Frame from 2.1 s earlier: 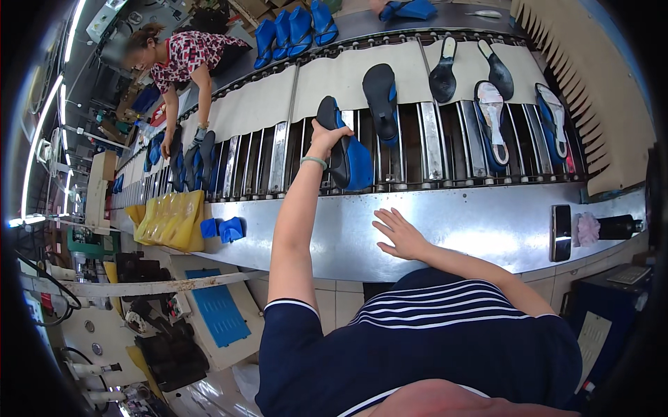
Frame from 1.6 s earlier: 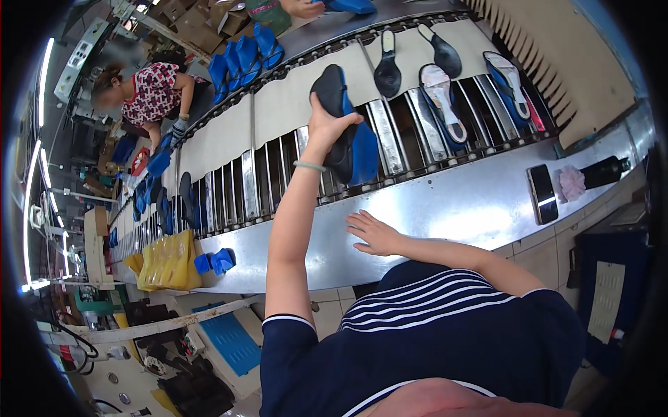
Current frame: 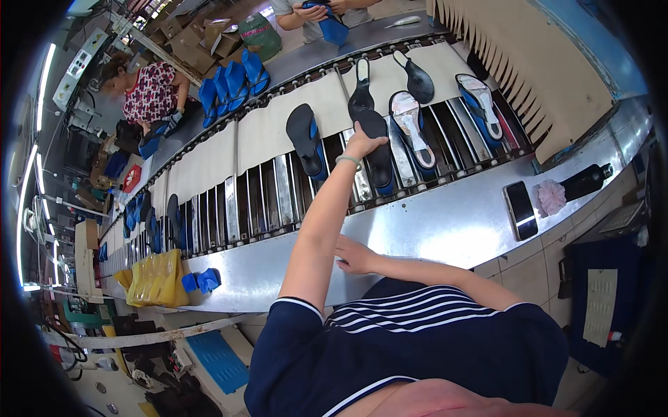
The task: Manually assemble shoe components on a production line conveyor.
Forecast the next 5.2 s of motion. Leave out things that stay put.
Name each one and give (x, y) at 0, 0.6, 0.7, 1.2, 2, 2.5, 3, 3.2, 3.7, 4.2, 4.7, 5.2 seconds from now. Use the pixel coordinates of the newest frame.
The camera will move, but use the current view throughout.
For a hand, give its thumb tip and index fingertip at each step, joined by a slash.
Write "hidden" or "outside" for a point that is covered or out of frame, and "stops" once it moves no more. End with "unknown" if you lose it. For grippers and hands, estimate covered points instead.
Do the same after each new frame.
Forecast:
left hand: (386, 145)/(354, 123) (298, 247)/(302, 245) (301, 244)/(305, 243) (379, 241)/(371, 233) (380, 225)/(371, 221) (384, 234)/(380, 229) (382, 236)/(381, 234) (382, 237)/(382, 236) (384, 238)/(383, 237) (386, 238)/(384, 236) (386, 238)/(385, 236) (390, 234)/(388, 234)
right hand: (339, 264)/(325, 250) (339, 259)/(332, 250) (340, 258)/(333, 248) (338, 263)/(325, 246) (350, 254)/(335, 239) (351, 254)/(336, 239) unknown

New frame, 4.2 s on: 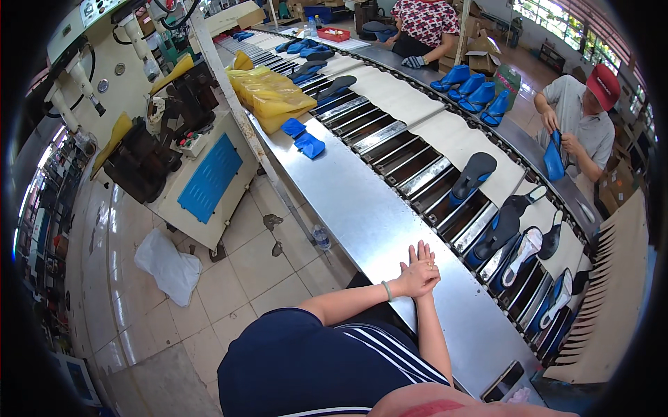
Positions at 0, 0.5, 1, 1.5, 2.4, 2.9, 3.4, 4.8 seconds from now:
left hand: (436, 281)/(437, 279) (436, 281)/(437, 279) (438, 284)/(438, 282) (438, 283)/(438, 282) (436, 284)/(435, 276) (435, 285)/(435, 280) (441, 288)/(442, 286) (444, 291)/(444, 290)

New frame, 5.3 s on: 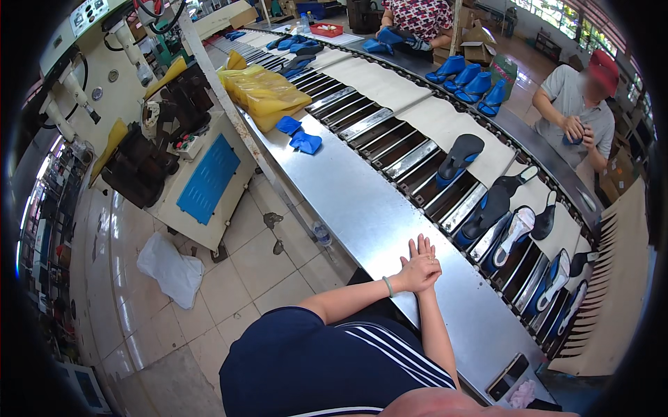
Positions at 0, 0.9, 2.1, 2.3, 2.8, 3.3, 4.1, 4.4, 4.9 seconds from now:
left hand: (437, 275)/(437, 273) (441, 278)/(441, 276) (441, 280)/(441, 278) (442, 281)/(441, 279) (442, 281)/(441, 279) (443, 282)/(443, 281) (441, 265)/(436, 259) (444, 284)/(445, 280) (446, 284)/(446, 280)
right hand: (403, 258)/(412, 239) (404, 261)/(414, 241) (405, 263)/(415, 243) (405, 264)/(415, 244) (414, 268)/(416, 247) (409, 266)/(416, 246) unknown

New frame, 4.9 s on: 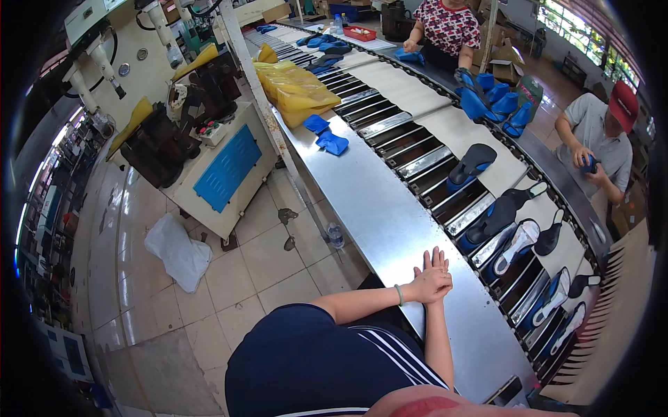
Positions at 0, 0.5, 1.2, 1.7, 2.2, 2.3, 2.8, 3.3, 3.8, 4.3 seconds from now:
left hand: (447, 288)/(448, 285) (445, 289)/(447, 286) (436, 287)/(441, 274) (435, 288)/(441, 263) stops

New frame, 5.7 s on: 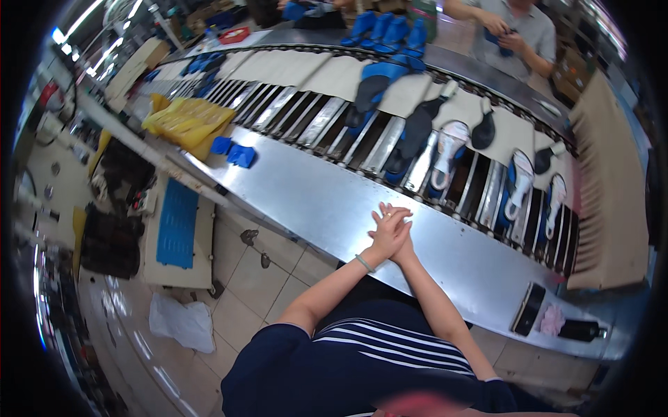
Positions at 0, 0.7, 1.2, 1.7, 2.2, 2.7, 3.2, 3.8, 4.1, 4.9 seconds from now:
black heeled sandal on blue last: (410, 147) (412, 140) (411, 140) (390, 143) (321, 172) (304, 181) stops
left hand: (408, 223)/(408, 214) (410, 175)/(388, 146) (408, 164)/(391, 143) (386, 144)/(361, 130) (310, 177)/(286, 173) (289, 189)/(259, 191) (291, 199)/(256, 200) (366, 226)/(360, 207) (367, 226)/(362, 208) (371, 228)/(366, 210)

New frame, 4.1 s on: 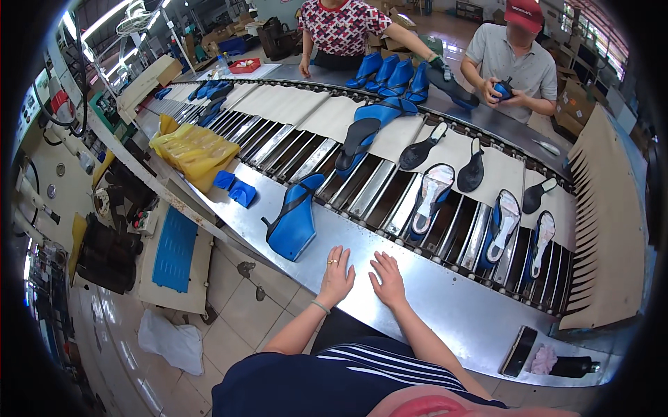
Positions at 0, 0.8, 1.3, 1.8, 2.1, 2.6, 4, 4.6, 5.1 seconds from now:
left hand: (351, 268)/(347, 251) (355, 269)/(351, 252) (356, 270)/(354, 252) (358, 271)/(355, 253) (359, 271)/(356, 254) stops
right hand: (370, 274)/(372, 263) (372, 279)/(374, 265) (376, 279)/(377, 265) (378, 281)/(378, 266) (378, 282)/(379, 266) stops

